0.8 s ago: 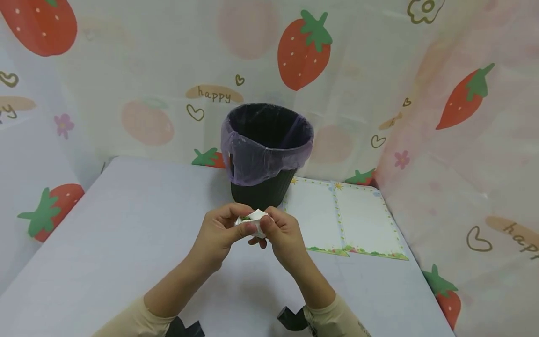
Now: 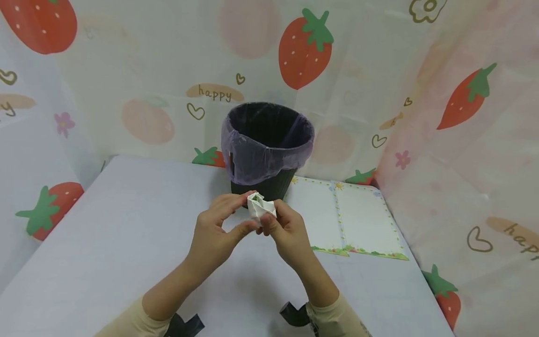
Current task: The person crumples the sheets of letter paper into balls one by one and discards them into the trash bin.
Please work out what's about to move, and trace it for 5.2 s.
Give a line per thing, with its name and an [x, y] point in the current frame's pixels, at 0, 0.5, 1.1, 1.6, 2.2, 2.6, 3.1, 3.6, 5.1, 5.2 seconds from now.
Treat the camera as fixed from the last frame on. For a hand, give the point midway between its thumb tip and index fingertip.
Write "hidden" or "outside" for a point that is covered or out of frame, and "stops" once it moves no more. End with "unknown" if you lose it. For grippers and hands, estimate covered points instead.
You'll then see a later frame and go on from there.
crumpled white paper ball: [260, 207] [256, 215] [262, 217] [261, 213] [265, 207] [271, 203] [269, 203] [270, 203] [275, 199] [277, 196]
left hand: [254, 207] [258, 212] [261, 217] [262, 215] [259, 210] [246, 196] [231, 172] [228, 144] [240, 129] [240, 128]
right hand: [257, 215] [251, 218] [250, 216] [256, 208] [262, 200] [267, 197] [266, 199] [267, 199] [272, 194] [273, 193]

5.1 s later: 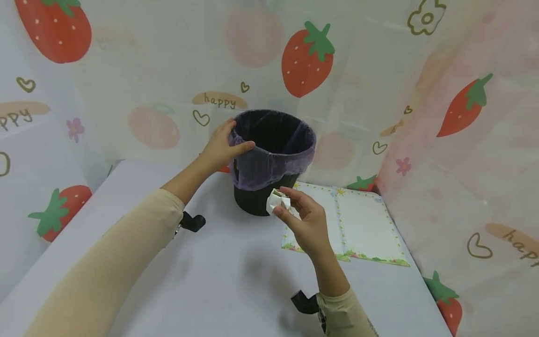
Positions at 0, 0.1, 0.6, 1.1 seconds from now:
crumpled white paper ball: [277, 202] [279, 200] [290, 182] [298, 147]
right hand: [274, 198] [275, 196] [285, 178] [291, 148]

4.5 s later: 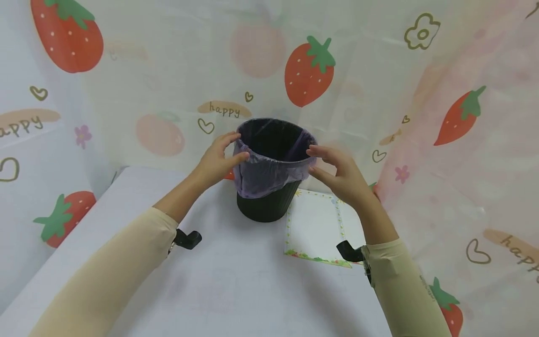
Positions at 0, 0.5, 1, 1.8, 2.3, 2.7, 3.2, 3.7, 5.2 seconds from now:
letter paper sheet with decorated border: [315, 226] [315, 226] [315, 226] [315, 226] [315, 226] [317, 226] [315, 234] [312, 243] [306, 265]
left hand: [244, 147] [255, 179] [280, 221] [293, 229] [292, 232] [290, 235] [287, 243] [283, 250] [270, 273]
right hand: [303, 161] [315, 180] [320, 198] [329, 213] [329, 217] [330, 223] [329, 232] [327, 244] [321, 269]

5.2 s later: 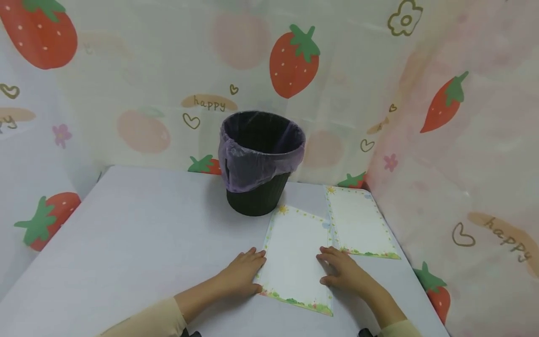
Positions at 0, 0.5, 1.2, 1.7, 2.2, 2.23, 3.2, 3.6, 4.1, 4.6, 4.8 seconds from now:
letter paper sheet with decorated border: [296, 257] [296, 261] [295, 265] [295, 265] [295, 262] [295, 262] [298, 258] [300, 254] [299, 243] [288, 223] [282, 217]
right hand: [312, 260] [325, 236] [324, 234] [322, 236] [320, 237] [320, 236] [327, 230] [329, 229] [333, 220] [325, 208] [321, 203]

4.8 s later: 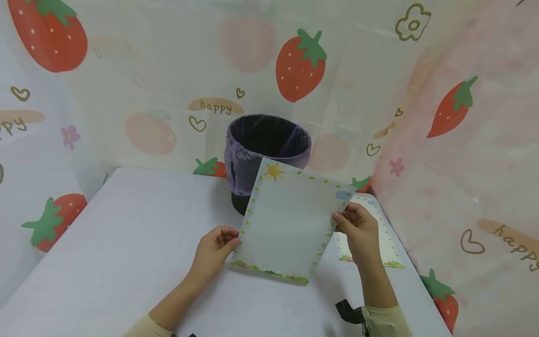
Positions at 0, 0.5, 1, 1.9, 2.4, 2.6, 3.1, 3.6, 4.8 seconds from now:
letter paper sheet with decorated border: [288, 221] [275, 219] [272, 214] [264, 195] [259, 204] [260, 208] [266, 214] [264, 220] [264, 228]
left hand: [239, 233] [229, 230] [238, 219] [235, 197] [238, 200] [233, 199] [253, 209] [260, 218] [259, 217]
right hand: [327, 207] [312, 202] [305, 198] [293, 197] [269, 215] [267, 221] [271, 219] [269, 220] [271, 212]

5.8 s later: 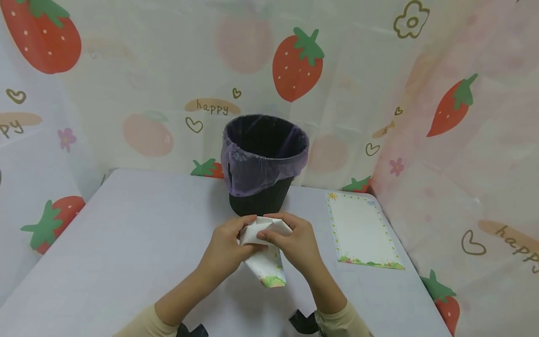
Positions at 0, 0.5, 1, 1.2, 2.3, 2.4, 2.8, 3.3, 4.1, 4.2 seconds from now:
letter paper sheet with decorated border: [264, 247] [273, 248] [275, 244] [268, 234] [263, 235] [265, 235] [270, 234] [264, 227] [264, 232] [264, 232]
right hand: [259, 223] [269, 219] [275, 212] [272, 213] [264, 218] [267, 217] [272, 213] [273, 206] [257, 216] [258, 216]

